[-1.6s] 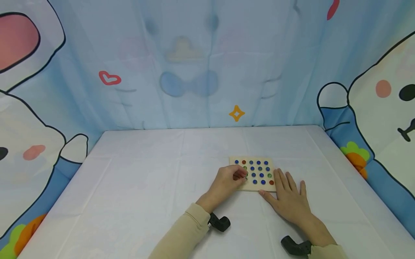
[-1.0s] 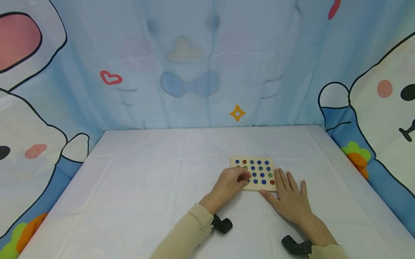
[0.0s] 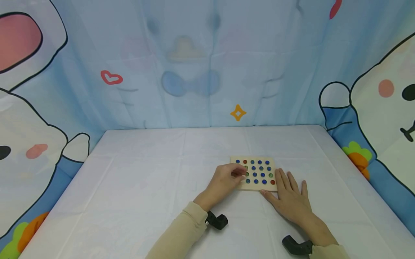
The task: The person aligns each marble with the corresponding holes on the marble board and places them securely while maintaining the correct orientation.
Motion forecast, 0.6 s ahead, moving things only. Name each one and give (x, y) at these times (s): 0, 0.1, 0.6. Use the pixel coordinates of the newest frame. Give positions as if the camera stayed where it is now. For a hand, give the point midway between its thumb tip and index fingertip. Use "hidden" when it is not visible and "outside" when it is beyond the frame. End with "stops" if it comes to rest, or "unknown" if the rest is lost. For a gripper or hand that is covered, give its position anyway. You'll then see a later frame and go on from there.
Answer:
left hand: (255, 173) (253, 172) (242, 167)

